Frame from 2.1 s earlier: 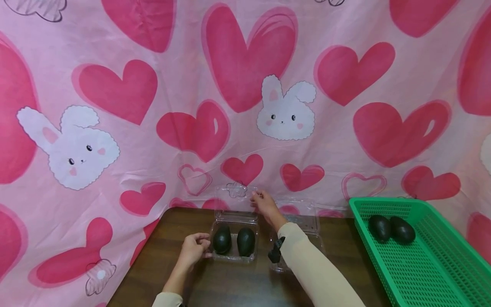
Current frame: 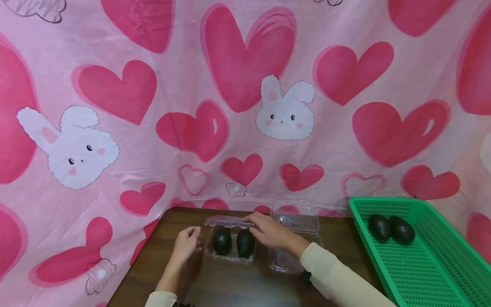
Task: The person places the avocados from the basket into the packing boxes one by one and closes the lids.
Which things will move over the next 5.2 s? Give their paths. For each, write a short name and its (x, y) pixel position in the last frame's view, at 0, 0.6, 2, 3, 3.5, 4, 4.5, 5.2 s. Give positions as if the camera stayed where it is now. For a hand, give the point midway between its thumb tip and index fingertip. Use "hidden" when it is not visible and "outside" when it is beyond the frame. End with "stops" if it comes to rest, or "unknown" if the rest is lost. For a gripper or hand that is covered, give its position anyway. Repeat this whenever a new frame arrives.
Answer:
left hand: (200, 232) (205, 233) (206, 248) (207, 248) (205, 249) (206, 251) (206, 250) (200, 243)
right hand: (244, 229) (245, 246) (251, 244) (253, 250) (252, 250) (253, 249) (252, 251) (263, 245)

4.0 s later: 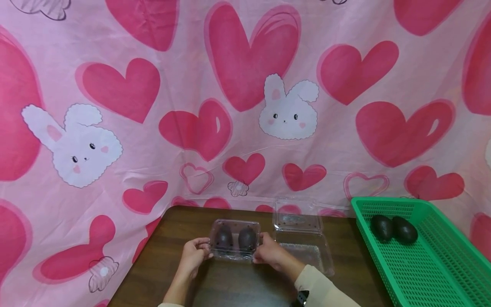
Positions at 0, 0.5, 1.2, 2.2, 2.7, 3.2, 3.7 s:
left hand: (208, 249) (209, 249) (203, 242) (224, 224) (252, 231) (267, 240) (274, 246)
right hand: (255, 248) (254, 251) (265, 245) (323, 228) (356, 223) (382, 220) (400, 216)

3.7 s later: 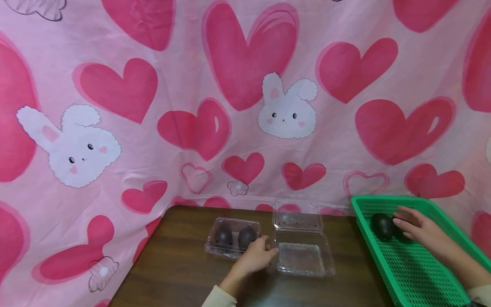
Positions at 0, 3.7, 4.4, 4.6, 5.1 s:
dark avocado: (401, 232) (412, 224) (413, 217) (410, 217) (399, 211)
right hand: (400, 215) (416, 222) (413, 211) (408, 210) (397, 204)

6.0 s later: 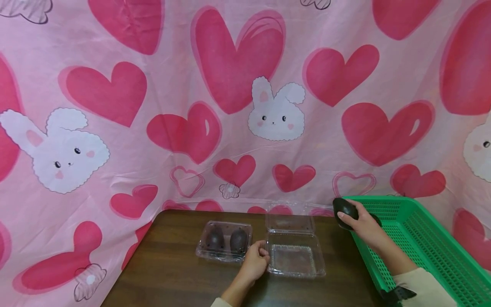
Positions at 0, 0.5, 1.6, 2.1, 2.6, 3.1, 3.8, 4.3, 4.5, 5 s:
dark avocado: (345, 212) (325, 222) (292, 244) (283, 250) (280, 252) stops
right hand: (344, 208) (323, 219) (289, 244) (282, 250) (280, 250) (285, 247) (308, 232) (331, 221) (341, 216) (366, 207)

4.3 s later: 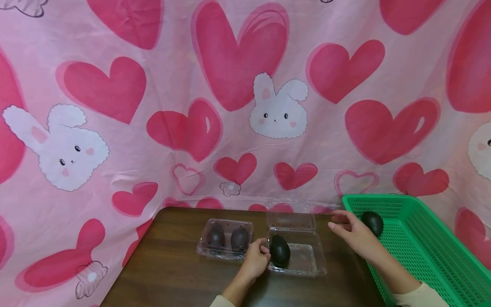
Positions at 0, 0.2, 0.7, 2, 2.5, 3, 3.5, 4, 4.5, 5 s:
dark avocado: (373, 223) (373, 223) (373, 223) (371, 224) (370, 222) (371, 221) (370, 221) (372, 223) (378, 217) (377, 209)
right hand: (333, 220) (344, 215) (369, 206) (377, 211) (376, 215) (375, 220) (374, 220) (376, 221) (382, 213) (380, 204)

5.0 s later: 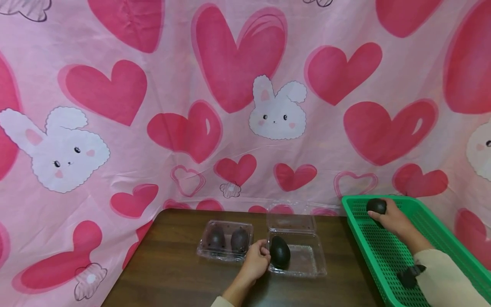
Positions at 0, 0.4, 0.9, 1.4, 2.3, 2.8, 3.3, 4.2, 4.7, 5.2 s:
dark avocado: (377, 210) (370, 206) (347, 213) (326, 224) (300, 243) (299, 251) (298, 252) (301, 256) stops
right hand: (380, 205) (372, 203) (346, 210) (324, 222) (300, 245) (299, 250) (300, 251) (312, 221) (312, 215) (309, 220)

